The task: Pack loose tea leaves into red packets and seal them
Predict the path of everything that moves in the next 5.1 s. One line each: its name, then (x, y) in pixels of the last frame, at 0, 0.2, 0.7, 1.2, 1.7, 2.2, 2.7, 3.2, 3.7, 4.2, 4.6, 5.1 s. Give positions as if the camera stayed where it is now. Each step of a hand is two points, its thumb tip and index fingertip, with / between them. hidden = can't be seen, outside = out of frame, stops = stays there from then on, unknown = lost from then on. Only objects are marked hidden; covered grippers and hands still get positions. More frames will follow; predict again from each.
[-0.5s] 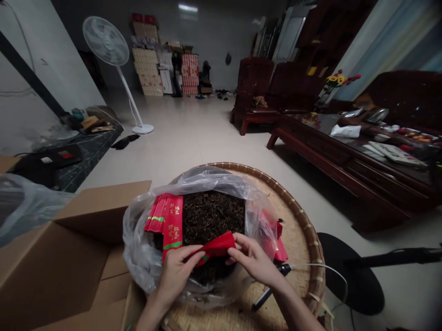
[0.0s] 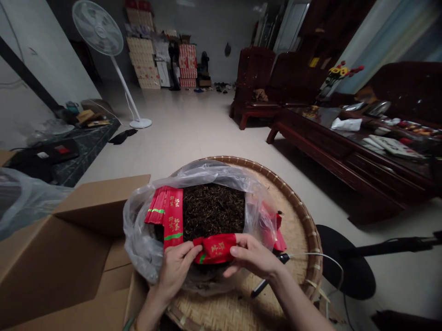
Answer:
red tea packet with green stripe: (216, 248) (212, 246) (210, 255) (209, 256) (204, 266) (198, 253) (200, 244) (197, 239) (196, 239) stops
handful of dark tea leaves: hidden hidden hidden hidden hidden hidden hidden (232, 208) (228, 209) (232, 214) (223, 207) (230, 207)
left hand: (199, 244)/(192, 263) (195, 247)/(185, 266) (191, 251)/(181, 270) (204, 267)/(204, 242) (202, 271)/(209, 249) (201, 260)/(197, 241) (204, 250)/(197, 233) (200, 245)/(193, 230) (199, 245)/(192, 229) (201, 240)/(194, 226) (197, 243)/(190, 229) (197, 242)/(190, 228)
right hand: (228, 245)/(214, 242) (228, 242)/(214, 244) (226, 248)/(210, 250) (223, 251)/(207, 254) (214, 268)/(198, 271) (236, 220)/(229, 213) (223, 211)/(218, 198) (230, 206)/(229, 195) (225, 216)/(226, 202) (228, 220)/(225, 209) (219, 215)/(217, 203) (236, 201)/(234, 198)

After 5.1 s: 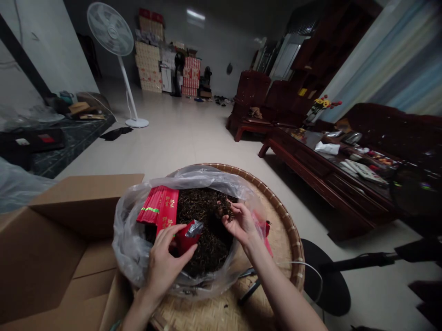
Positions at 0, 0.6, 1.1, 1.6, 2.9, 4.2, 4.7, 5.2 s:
red tea packet with green stripe: (189, 236) (189, 238) (191, 235) (195, 227) (200, 226) (210, 217) stops
handful of dark tea leaves: (225, 210) (224, 213) (226, 214) (223, 215) (225, 211) (219, 201) (217, 201) (210, 204)
left hand: (191, 241)/(186, 227) (192, 242)/(186, 228) (194, 240)/(188, 226) (201, 231)/(188, 206) (195, 228)/(202, 219) (213, 213)/(213, 214) stops
right hand: (231, 204)/(229, 202) (226, 203)/(219, 201) (232, 203)/(226, 200) (225, 220)/(223, 202) (235, 220)/(220, 202) (224, 209)/(214, 197) (222, 208)/(214, 200) (219, 209)/(212, 206)

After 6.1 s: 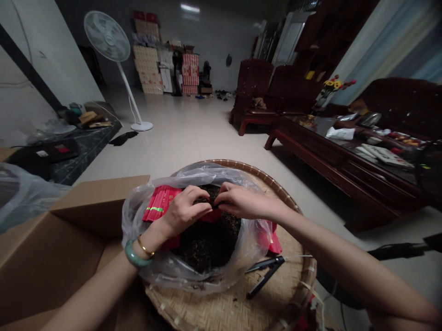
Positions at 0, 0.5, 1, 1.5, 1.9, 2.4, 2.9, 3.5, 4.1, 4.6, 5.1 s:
red tea packet with green stripe: (211, 213) (211, 215) (206, 217) (206, 223) (204, 226) (200, 228) (200, 228) (199, 226) (200, 232) (205, 243) (206, 250)
left hand: (210, 209)/(211, 208) (208, 210)/(210, 209) (216, 223)/(215, 213) (215, 230)/(214, 217) (215, 237)/(214, 218) (214, 236)/(212, 225) (213, 235)/(210, 224) (211, 232)/(209, 221) (205, 216)/(202, 215) (204, 224)/(202, 227) (208, 233)/(207, 232)
right hand: (220, 208)/(214, 208) (217, 220)/(217, 218) (228, 221)/(216, 217) (218, 230)/(223, 227) (214, 232)/(213, 225) (208, 240)/(203, 227) (211, 234)/(210, 229) (209, 228)/(209, 222) (207, 217)/(211, 217) (206, 222)/(209, 222) (207, 230)/(212, 235)

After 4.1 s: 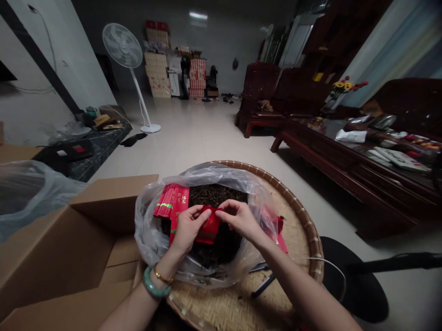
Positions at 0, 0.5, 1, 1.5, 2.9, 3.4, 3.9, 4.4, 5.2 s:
red tea packet with green stripe: (208, 226) (212, 237) (214, 243) (220, 248) (210, 244) (209, 239) (214, 244) (214, 244) (214, 239)
black handheld heat sealer: (263, 280) (263, 280) (263, 280) (263, 280) (236, 239) (241, 224) (229, 226) (229, 227) (241, 213)
left hand: (213, 211)/(210, 212) (212, 219)/(210, 222) (215, 227)/(214, 227) (231, 248)/(228, 237) (221, 250)/(217, 247) (217, 235)/(218, 235) (223, 238)/(225, 234) (223, 239)/(226, 233) (224, 234)/(223, 235)
right hand: (214, 212)/(218, 213) (214, 217)/(216, 218) (215, 225)/(219, 230) (235, 237)/(234, 233) (241, 249)/(235, 235) (243, 234)/(239, 223) (232, 238)/(230, 222) (235, 238)/(229, 223) (240, 223)/(238, 213)

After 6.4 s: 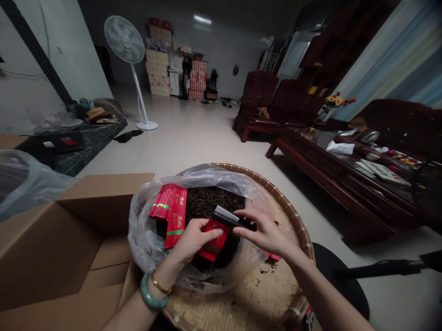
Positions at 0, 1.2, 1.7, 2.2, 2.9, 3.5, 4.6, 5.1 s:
red tea packet with green stripe: (213, 239) (215, 235) (212, 238) (200, 210) hidden hidden hidden hidden
red tea packet with green stripe: (177, 217) (177, 217) (177, 217) (177, 217) (177, 214) (186, 222) (213, 220) (216, 224)
black handheld heat sealer: (233, 220) (251, 215) stops
left hand: (225, 231)/(222, 231) (221, 217)/(219, 221) (212, 217)/(215, 225) (210, 228)/(211, 224) (177, 221)/(172, 203) (185, 217)/(182, 213) (208, 229)/(206, 226) (208, 232)/(207, 228)
right hand: (233, 228)/(231, 216) (223, 216)/(223, 216) (225, 219)/(221, 212) (215, 202)/(216, 190) (225, 219)/(218, 217) (196, 213)/(191, 198) (227, 216)/(222, 216) (226, 227)/(217, 220)

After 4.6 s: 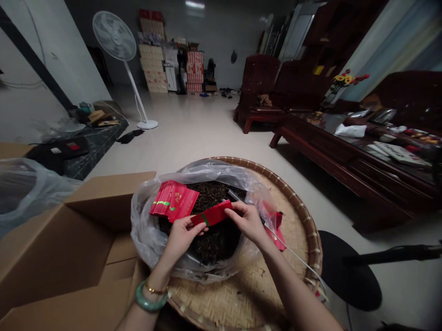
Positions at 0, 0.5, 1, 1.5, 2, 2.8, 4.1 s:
red tea packet with green stripe: (211, 215) (215, 219) (217, 222) (215, 225) (200, 221) (189, 218) (187, 216)
handful of dark tea leaves: hidden hidden hidden hidden hidden (213, 217) (216, 207)
left hand: (207, 224)/(206, 221) (207, 227)/(207, 223) (202, 224)/(205, 218) (208, 232)/(210, 209) (198, 227)/(200, 209) (192, 222)/(188, 207) (192, 222)/(187, 206)
right hand: (225, 210)/(221, 210) (224, 221)/(216, 214) (228, 220)/(214, 217) (220, 218)/(210, 225) (229, 216)/(223, 217) (210, 225)/(206, 211) (211, 215)/(214, 198)

